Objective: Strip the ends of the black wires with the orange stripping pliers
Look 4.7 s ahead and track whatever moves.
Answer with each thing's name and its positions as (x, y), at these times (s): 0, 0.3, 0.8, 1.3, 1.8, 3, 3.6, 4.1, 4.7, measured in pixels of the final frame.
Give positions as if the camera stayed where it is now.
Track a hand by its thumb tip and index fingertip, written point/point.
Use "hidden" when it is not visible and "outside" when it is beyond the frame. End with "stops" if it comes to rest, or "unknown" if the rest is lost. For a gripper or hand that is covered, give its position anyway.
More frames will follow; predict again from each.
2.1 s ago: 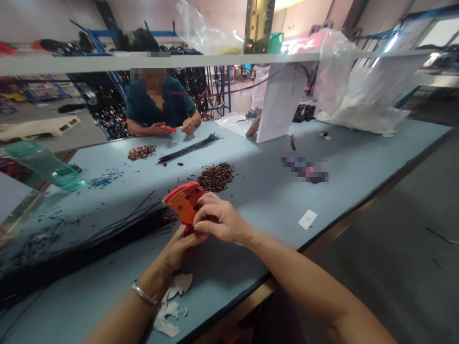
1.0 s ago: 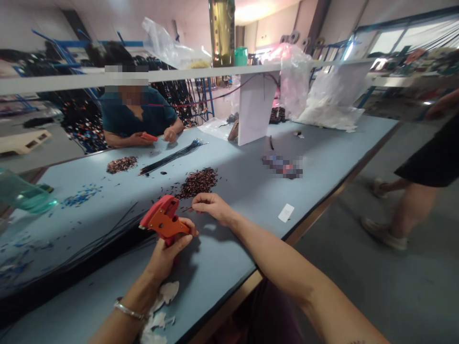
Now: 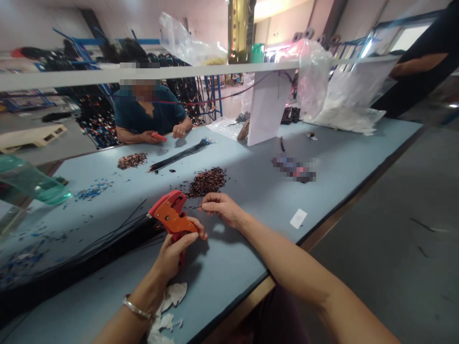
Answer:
orange wire stripping pliers: (175, 221) (177, 222) (178, 223) (180, 223) (184, 224) (191, 230) stops
thin black wire: (200, 206) (201, 202) (202, 205) (203, 197) (206, 200) (205, 202) stops
left hand: (197, 233)/(200, 230) (199, 235)/(202, 232) (198, 237)/(204, 233) (198, 239)/(205, 234) (199, 240)/(207, 234) (203, 250)/(213, 237) (203, 250)/(209, 242) (203, 250)/(211, 243) (205, 248)/(207, 247)
right hand: (202, 207)/(204, 206) (205, 202)/(207, 202) (204, 205)/(205, 204) (208, 200)/(207, 199) stops

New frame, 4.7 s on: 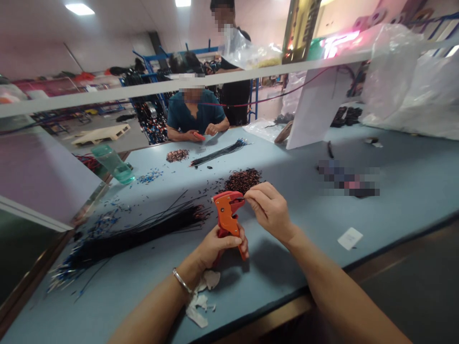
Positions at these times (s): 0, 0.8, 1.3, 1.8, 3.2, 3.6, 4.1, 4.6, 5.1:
left hand: (242, 241)/(242, 241) (244, 240)/(241, 241) (245, 240)/(239, 241) (244, 233)/(238, 236) (241, 234)/(241, 227) (241, 235)/(243, 227) (242, 237)/(244, 232) (245, 241)/(242, 237) (248, 238)/(240, 239)

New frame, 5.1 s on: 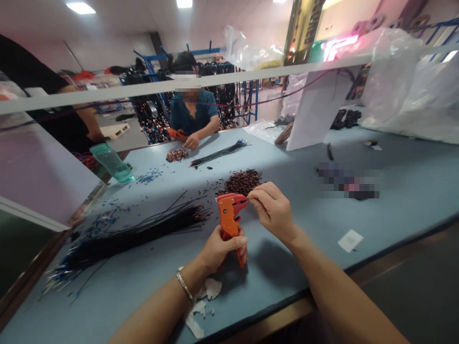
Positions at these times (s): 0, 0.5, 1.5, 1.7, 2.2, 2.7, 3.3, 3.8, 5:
orange wire stripping pliers: (229, 222) (229, 219) (214, 212) (210, 211) (213, 213) stops
thin black wire: (246, 199) (247, 199) (245, 201) (238, 213) (235, 222) (237, 219) (238, 218) (236, 221) (252, 197)
left hand: (248, 240)/(240, 240) (246, 233)/(238, 237) (230, 222)/(232, 217) (229, 220)/(226, 214) (233, 224)/(229, 218) (234, 225)/(229, 218) (234, 223)/(229, 217) (235, 224)/(230, 218) (231, 218)/(228, 216)
right hand: (253, 198)/(248, 202) (254, 198)/(248, 203) (252, 200)/(248, 205) (243, 211)/(242, 218) (239, 218)/(239, 225) (243, 214)/(242, 221) (243, 213)/(242, 220) (241, 217)/(242, 225) (254, 197)/(251, 202)

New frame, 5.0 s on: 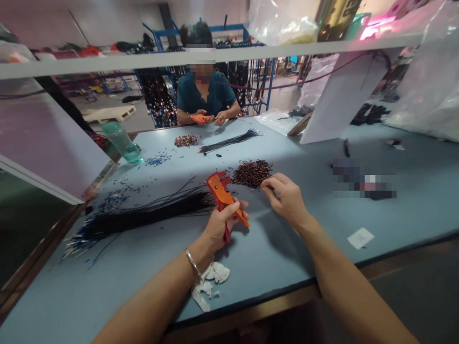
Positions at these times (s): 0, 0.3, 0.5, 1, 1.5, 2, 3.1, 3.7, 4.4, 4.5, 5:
orange wire stripping pliers: (224, 197) (226, 198) (231, 201) (232, 203) (240, 206) (252, 209) (250, 211) (228, 201) (219, 197) (219, 197) (239, 206)
thin black wire: (263, 186) (261, 187) (260, 187) (251, 195) (254, 193) hidden hidden (245, 203) (247, 201) (247, 201) (258, 185)
left hand: (241, 205)/(237, 203) (243, 211)/(245, 203) (248, 216)/(248, 206) (249, 218)/(251, 208) (246, 218)/(246, 206) (245, 216)/(244, 206) (243, 217)/(240, 218) (239, 208)/(233, 209) (232, 201)/(235, 200) (233, 204)/(235, 200) (246, 224)/(256, 215)
right hand: (265, 186)/(261, 191) (264, 187)/(261, 190) (263, 187)/(261, 190) (256, 194)/(254, 199) (253, 194)/(254, 197) (251, 205)/(256, 205) (247, 213)/(249, 211) (247, 205)/(247, 206) (250, 201)/(248, 201) (249, 201)/(249, 202) (264, 185)/(259, 187)

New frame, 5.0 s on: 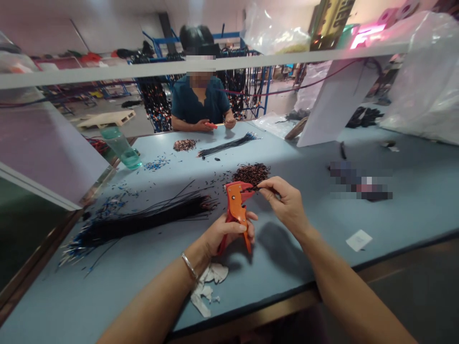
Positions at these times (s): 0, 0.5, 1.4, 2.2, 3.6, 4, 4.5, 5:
orange wire stripping pliers: (237, 210) (238, 212) (239, 214) (239, 215) (217, 201) (225, 204) (240, 209) (253, 221)
thin black wire: (257, 188) (255, 191) (256, 195) (258, 197) (264, 187) (258, 191) (255, 194) (258, 202)
left hand: (245, 228)/(255, 218) (248, 232)/(256, 223) (251, 235)/(252, 230) (253, 235)/(249, 235) (232, 209)/(234, 209) (244, 217)/(242, 212) (242, 221)/(241, 213) (244, 225)/(245, 214)
right hand: (262, 189)/(258, 190) (262, 190)/(255, 192) (261, 193)/(257, 197) (261, 195)/(259, 199) (268, 187)/(264, 190) (262, 190)/(261, 194) (255, 194)/(255, 198) (255, 204)/(256, 205)

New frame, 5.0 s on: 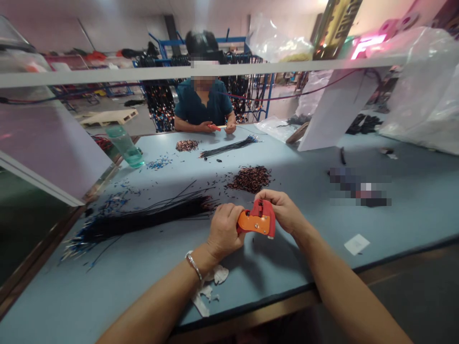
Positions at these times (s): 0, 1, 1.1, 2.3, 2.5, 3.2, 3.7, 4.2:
orange wire stripping pliers: (254, 222) (254, 221) (254, 220) (249, 217) (234, 208) (223, 206) (223, 213) (228, 205)
thin black wire: (260, 204) hidden hidden hidden (250, 209) (252, 203) (248, 197) (244, 191)
left hand: (245, 225)/(246, 215) (247, 224)/(246, 215) (247, 224)/(246, 216) (246, 224)/(241, 226) (242, 216)/(238, 209) (233, 209)/(237, 208) (234, 210)/(234, 211) (236, 214)/(241, 212)
right hand: (256, 205)/(257, 206) (256, 219)/(257, 220) (256, 219)/(257, 220) (250, 219)/(253, 223) (251, 211)/(253, 213) (253, 205)/(256, 202) (156, 185)/(146, 175) (246, 187)/(246, 187)

